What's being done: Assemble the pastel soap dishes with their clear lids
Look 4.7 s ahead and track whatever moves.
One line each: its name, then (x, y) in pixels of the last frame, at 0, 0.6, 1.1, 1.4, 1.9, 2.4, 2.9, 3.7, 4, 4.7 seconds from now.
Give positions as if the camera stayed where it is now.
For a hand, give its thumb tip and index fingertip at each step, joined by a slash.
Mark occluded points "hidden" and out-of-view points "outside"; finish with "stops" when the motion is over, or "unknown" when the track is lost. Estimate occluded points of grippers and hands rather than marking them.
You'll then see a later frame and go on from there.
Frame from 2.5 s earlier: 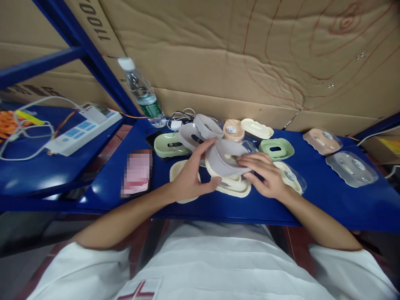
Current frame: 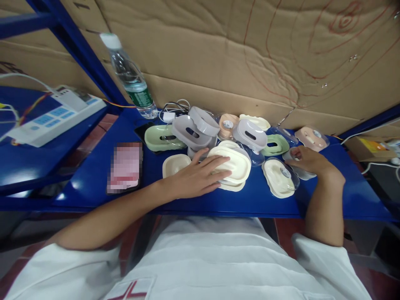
gray slotted soap tray: hidden (294, 147) (277, 138) stops
peach slotted soap tray: (311, 139) (311, 139) (304, 137) (307, 137) (295, 128) (275, 112) (214, 137) (214, 137) (224, 130) (214, 111)
clear plastic lid: (315, 136) (315, 136) (307, 134) (311, 134) (303, 127) (289, 112) (240, 117) hidden hidden hidden
cream soap dish base: hidden hidden hidden hidden hidden (268, 119) (192, 147) (205, 151) (206, 140) (209, 138)
left hand: (218, 181)/(229, 174) (218, 182)/(228, 174) (218, 182)/(228, 175) (218, 183)/(228, 175) (218, 183)/(228, 175) (218, 169)/(212, 131) (213, 159)/(197, 117) (214, 155)/(194, 116) (213, 156)/(203, 121) (210, 155)/(203, 125)

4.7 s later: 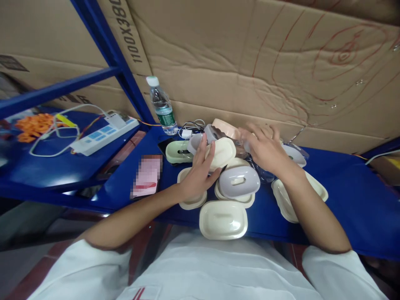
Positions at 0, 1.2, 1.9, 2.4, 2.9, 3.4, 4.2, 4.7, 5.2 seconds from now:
cream soap dish base: (223, 220) (255, 144) (267, 223) (267, 223) (264, 206) (311, 170) (269, 155) (242, 131) (247, 130)
cream soap dish base: (221, 153) (221, 158) (219, 159) (219, 159) (219, 159) (219, 159) (219, 159) (209, 167) (200, 180)
cream soap dish base: (192, 190) (192, 190) (192, 190) (190, 180) (189, 197) (191, 211) (215, 215) stops
left hand: (221, 168)/(216, 141) (225, 179)/(229, 175) (229, 190)/(227, 189) (205, 198)/(209, 189) (190, 222)/(186, 219) (172, 231)/(180, 235) (194, 217)/(203, 214) (197, 183)/(198, 168) (185, 180)/(185, 171)
right hand: (255, 143)/(240, 130) (254, 136)/(253, 117) (260, 150)/(256, 141) (286, 234)/(268, 208) (272, 226)/(259, 213) (346, 180)/(311, 177) (268, 168)/(263, 154) (261, 149)/(252, 149) (258, 196)/(251, 189)

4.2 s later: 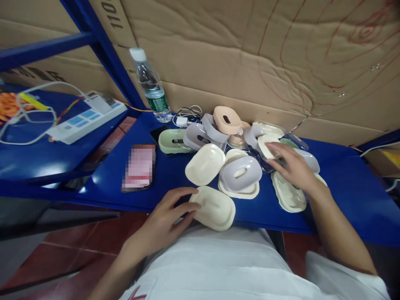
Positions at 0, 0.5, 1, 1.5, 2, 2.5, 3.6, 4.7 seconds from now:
cream soap dish base: (269, 147) (242, 120) (247, 120) stops
cream soap dish base: (205, 164) (206, 159) (196, 172) (196, 167) stops
cream soap dish base: (212, 208) (212, 207) (212, 207) (212, 208) (210, 209) (214, 207) (220, 204) (223, 205)
gray slotted soap tray: (241, 173) (241, 173) (244, 173) (251, 170) (226, 202) (213, 203) (219, 200) (221, 201)
clear plastic lid: hidden hidden hidden hidden (257, 160) (257, 160) (255, 158) (238, 167)
left hand: (190, 209)/(200, 207) (194, 175)/(195, 160) (181, 172)/(181, 162) (199, 221)/(209, 200) (203, 222)/(209, 193) (196, 219)/(209, 202) (206, 219)/(216, 206) (209, 219)/(216, 192)
right hand: (267, 160)/(264, 145) (262, 140)/(252, 140) (256, 188)/(250, 181) (260, 192)/(257, 181) (234, 232)/(231, 221) (217, 232)/(211, 221) (263, 170)/(261, 156) (246, 188)/(249, 164)

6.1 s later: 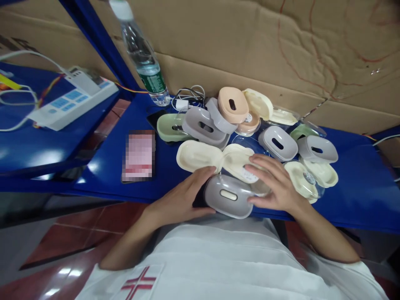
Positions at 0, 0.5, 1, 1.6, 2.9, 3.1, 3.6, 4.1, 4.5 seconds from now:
gray slotted soap tray: (228, 196) (226, 195) (226, 195) (225, 199) (224, 199) (224, 198) (224, 194) (232, 198) (270, 192)
clear plastic lid: (245, 173) (230, 194) (230, 193) (228, 197) (227, 197) (226, 196) (227, 192) (234, 197) (275, 188)
left hand: (213, 212)/(217, 168) (213, 212)/(224, 178) (215, 214)/(223, 176) (210, 216)/(222, 180) (211, 216)/(220, 181) (211, 216)/(220, 181) (212, 214)/(220, 179) (210, 220)/(219, 180) (212, 215)/(222, 179)
right hand: (245, 200)/(246, 168) (228, 221)/(225, 190) (227, 223)/(227, 185) (229, 226)/(217, 204) (229, 222)/(215, 207) (228, 223)/(214, 206) (231, 216)/(221, 190) (241, 221)/(233, 192) (279, 220)/(277, 178)

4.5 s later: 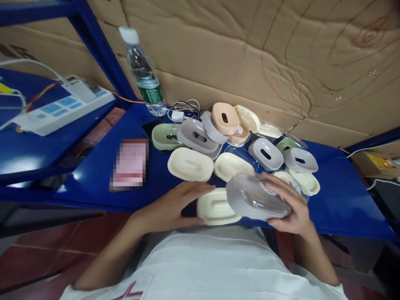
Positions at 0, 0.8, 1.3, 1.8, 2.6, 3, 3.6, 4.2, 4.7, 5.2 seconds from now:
cream soap dish base: (191, 164) (191, 164) (191, 164) (191, 167) (191, 166) (190, 165) (194, 175) (191, 184) (193, 195) (193, 195)
gray slotted soap tray: (256, 197) (218, 207) (223, 207) (269, 181) (318, 154) stops
clear plastic lid: (260, 193) (221, 205) (227, 205) (272, 179) (320, 152) stops
gray slotted soap tray: (198, 137) (198, 137) (198, 137) (198, 137) (198, 137) (198, 137) (198, 137) (198, 137) (189, 144) (179, 180)
cream soap dish base: (234, 167) (234, 167) (234, 167) (234, 167) (234, 167) (234, 167) (237, 177) (234, 189) (243, 176) (248, 159)
left hand: (203, 225)/(214, 188) (200, 225)/(218, 191) (201, 224)/(207, 185) (199, 195)/(206, 175) (200, 199)/(210, 188) (200, 196)/(209, 187) (199, 200)/(209, 195) (190, 190)/(203, 184) (176, 163)/(195, 156) (157, 196)/(173, 194)
right hand: (267, 227)/(264, 186) (229, 226)/(218, 205) (240, 225)/(230, 215) unknown

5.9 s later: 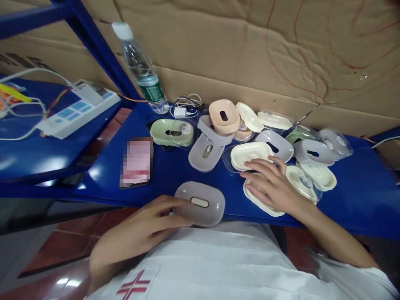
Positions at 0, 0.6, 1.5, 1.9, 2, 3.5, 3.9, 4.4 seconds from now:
cream soap dish base: (199, 204) (216, 203) (232, 190) (231, 193) (231, 193) (224, 190) (223, 190) (223, 202)
gray slotted soap tray: (199, 203) (216, 204) (231, 189) (230, 190) (230, 190) (225, 188) (224, 188) (225, 199)
clear plastic lid: (235, 159) (235, 159) (260, 151) (236, 176) (235, 178) (226, 185) (225, 185) (226, 195)
left hand: (174, 219)/(192, 222) (197, 219)/(203, 207) (218, 212)/(220, 196) (217, 210)/(229, 192) (216, 210)/(229, 191) (216, 207)/(223, 185) (216, 206)/(222, 187) (213, 211)/(224, 195)
right hand: (249, 185)/(241, 179) (249, 190)/(247, 185) (282, 152)/(278, 158) (257, 170)/(255, 173) (258, 182)/(255, 182) (246, 200)/(230, 186) (242, 202)/(229, 186) (239, 213)/(225, 190)

